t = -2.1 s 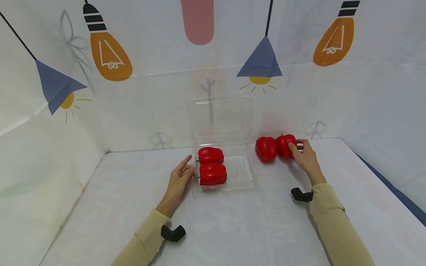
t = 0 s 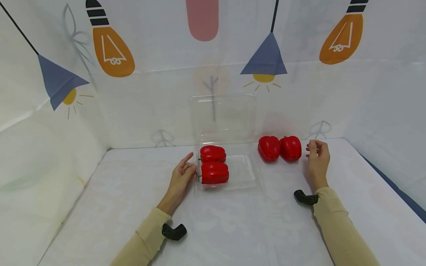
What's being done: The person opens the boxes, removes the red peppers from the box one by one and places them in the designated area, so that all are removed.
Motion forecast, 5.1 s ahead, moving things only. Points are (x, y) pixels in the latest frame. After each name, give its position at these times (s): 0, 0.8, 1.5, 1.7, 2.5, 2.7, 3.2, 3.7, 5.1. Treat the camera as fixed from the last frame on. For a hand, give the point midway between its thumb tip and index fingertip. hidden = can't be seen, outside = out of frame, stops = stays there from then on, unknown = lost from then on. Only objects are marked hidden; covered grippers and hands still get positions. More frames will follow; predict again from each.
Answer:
right hand: (315, 141) (293, 141) (266, 151) (259, 156) (234, 169) (229, 170) (219, 173) (219, 174) (222, 167)

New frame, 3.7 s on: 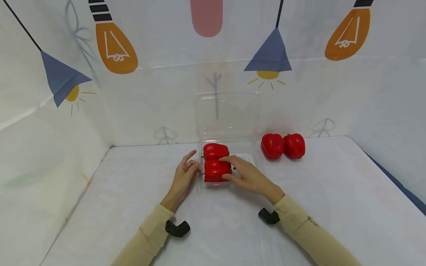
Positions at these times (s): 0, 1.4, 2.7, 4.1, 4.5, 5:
red bell pepper: (218, 171) (220, 168) (238, 157) (256, 155) (264, 155) (271, 155)
right hand: (222, 171) (225, 165) (244, 157) (264, 156) (273, 155) (279, 157)

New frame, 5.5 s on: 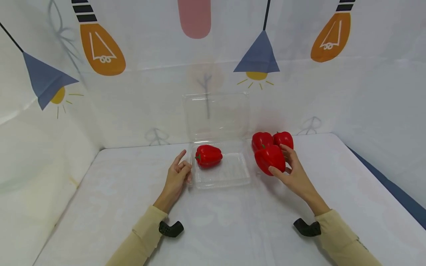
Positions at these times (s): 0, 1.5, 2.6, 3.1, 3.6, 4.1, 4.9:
red bell pepper: (270, 160) (270, 168) (267, 168) stops
right hand: (277, 160) (276, 167) (275, 166) (277, 164) (275, 161) (253, 170) (230, 172)

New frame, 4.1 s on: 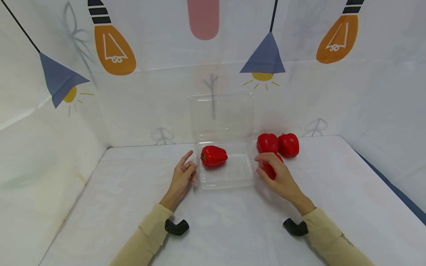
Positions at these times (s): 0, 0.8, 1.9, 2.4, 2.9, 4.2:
right hand: (259, 169) (236, 171) (220, 165) (213, 160) (205, 159) (211, 159)

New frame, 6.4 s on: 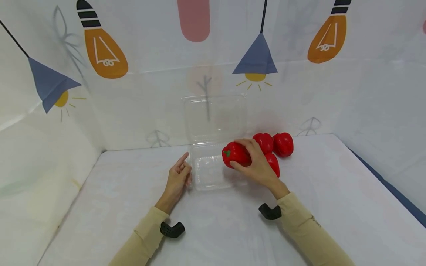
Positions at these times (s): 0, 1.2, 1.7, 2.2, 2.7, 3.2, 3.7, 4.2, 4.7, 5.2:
red bell pepper: (236, 155) (257, 149) (261, 149) (264, 147) (267, 148) (277, 148) (285, 150) (290, 158) (292, 163) (292, 163)
right hand: (234, 155) (259, 146) (263, 145) (268, 145) (273, 143) (283, 140) (292, 141) (298, 147) (298, 154) (300, 154)

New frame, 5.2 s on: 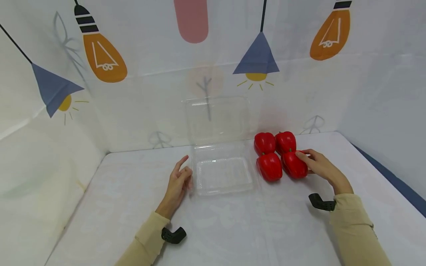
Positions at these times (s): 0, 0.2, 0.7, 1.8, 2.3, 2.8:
clear plastic clamshell box: (220, 149) (220, 152) (219, 153) (223, 162) (224, 176) (225, 190)
left hand: (188, 164) (188, 166) (188, 166) (190, 179) (189, 177) (188, 182)

